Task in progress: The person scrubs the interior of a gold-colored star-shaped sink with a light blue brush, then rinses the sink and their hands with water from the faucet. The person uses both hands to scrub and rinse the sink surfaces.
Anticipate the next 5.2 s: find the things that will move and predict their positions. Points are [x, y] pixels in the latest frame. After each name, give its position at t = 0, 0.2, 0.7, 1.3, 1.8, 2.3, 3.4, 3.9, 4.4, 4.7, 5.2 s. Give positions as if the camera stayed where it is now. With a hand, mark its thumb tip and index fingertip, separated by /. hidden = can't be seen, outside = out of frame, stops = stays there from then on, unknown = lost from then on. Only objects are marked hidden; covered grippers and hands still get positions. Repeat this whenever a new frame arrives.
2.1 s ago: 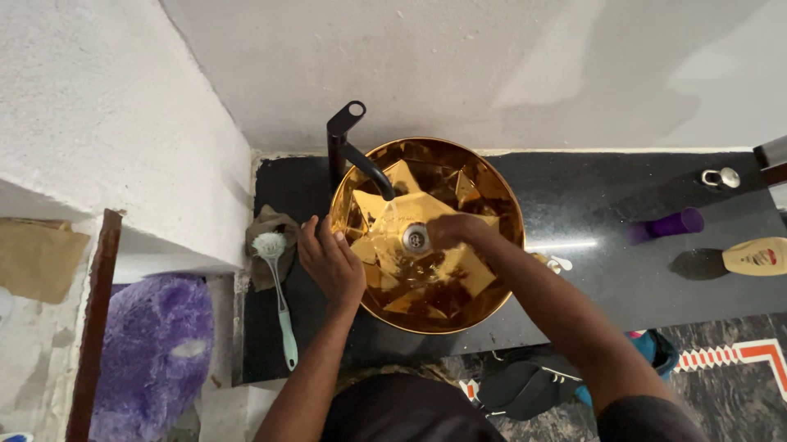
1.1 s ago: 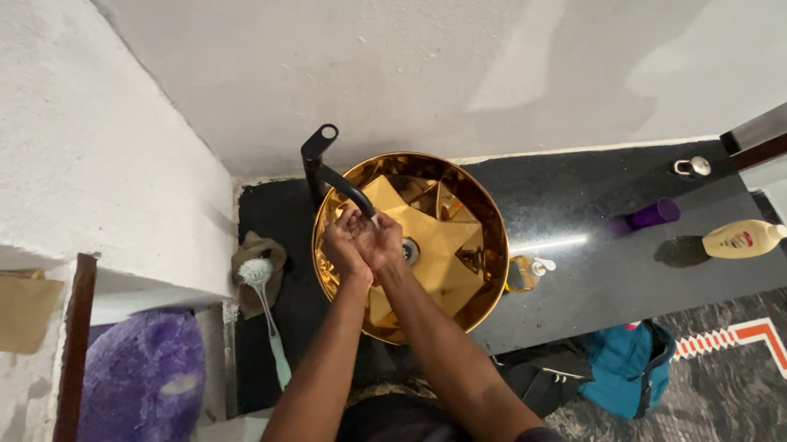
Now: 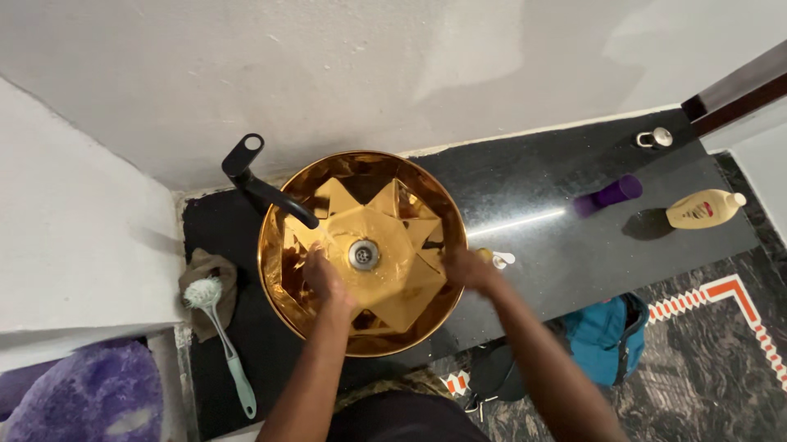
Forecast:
left hand: [316, 249]/[320, 244] [313, 245]/[319, 241] [291, 240]/[321, 226] [292, 236]/[316, 220] [265, 275]/[275, 260] [241, 294]/[252, 274] [262, 313]/[265, 301] [273, 301]/[271, 299] stops
right hand: [441, 267]/[445, 274] [396, 318]/[393, 320] [349, 218]/[341, 223] [345, 221]/[338, 218] [324, 206]/[310, 209] [313, 257]/[295, 270] [332, 280]/[338, 295] [348, 213]/[338, 226] [324, 201]/[306, 203] [308, 248]/[302, 241] [298, 252]/[293, 225]

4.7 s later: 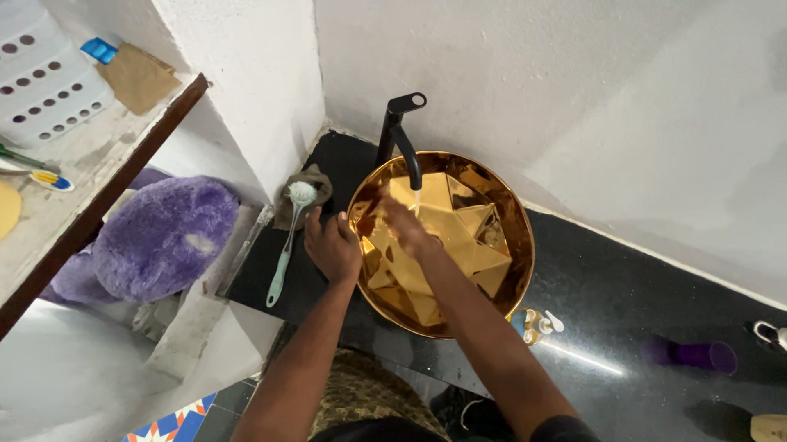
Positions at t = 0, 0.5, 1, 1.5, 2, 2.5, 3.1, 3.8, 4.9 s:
left hand: [343, 216]/[339, 216] [342, 216]/[339, 218] [340, 215]/[337, 214] [339, 212]/[336, 215] [349, 214]/[343, 206] [378, 199]/[411, 196] [384, 190]/[403, 189] [454, 259]/[457, 261] [396, 220]/[404, 220]
right hand: [386, 205]/[384, 201] [376, 205]/[386, 185] [415, 199]/[413, 198] [430, 277]/[438, 288] [418, 195]/[409, 200] [436, 206]/[430, 209] [412, 203]/[402, 200] [459, 286]/[445, 279] [447, 163]/[443, 170]

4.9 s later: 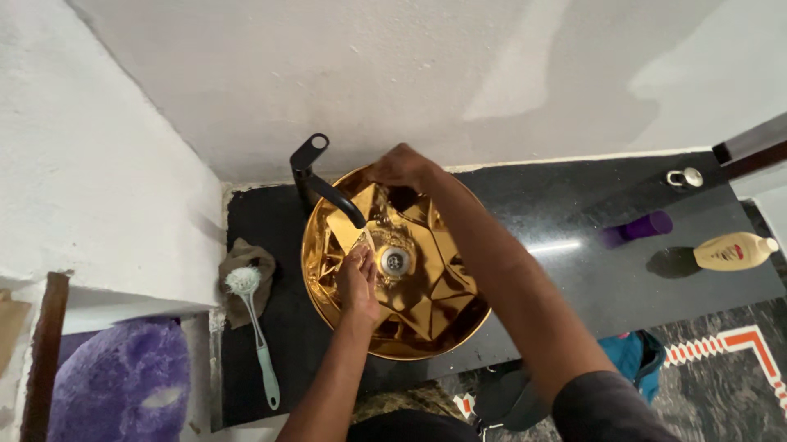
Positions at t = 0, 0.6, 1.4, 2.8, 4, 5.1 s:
left hand: [357, 252]/[363, 245] [368, 253]/[359, 240] [330, 172]/[307, 142] [327, 157]/[312, 132] stops
right hand: [374, 165]/[373, 173] [469, 290]/[476, 292] [346, 203]/[342, 205] [365, 209]/[347, 209] [368, 218]/[346, 222] [365, 187]/[355, 191]

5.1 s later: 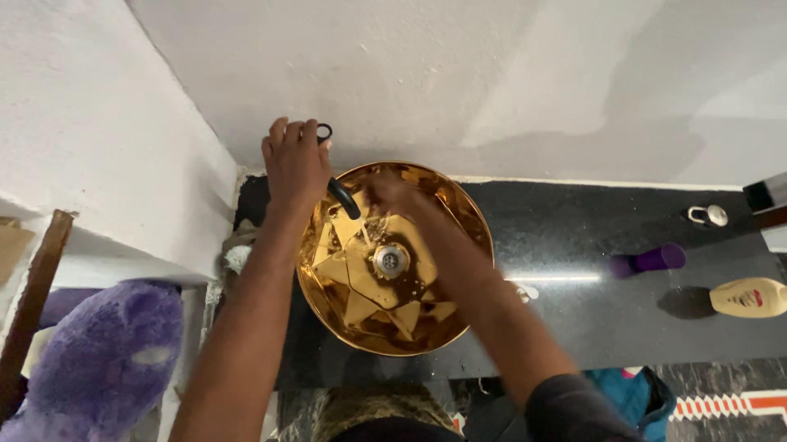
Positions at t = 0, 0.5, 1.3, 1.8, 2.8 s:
black faucet lever: [315, 138] [322, 145] [312, 155] stops
left hand: [328, 146]/[314, 125] [318, 152]/[326, 136] [340, 254]/[341, 249] [338, 316]/[334, 318] [458, 372]/[452, 338]
right hand: [365, 182]/[356, 186] [438, 337]/[442, 334] [463, 238]/[461, 233] [470, 273]/[460, 259] [418, 322]/[423, 283]

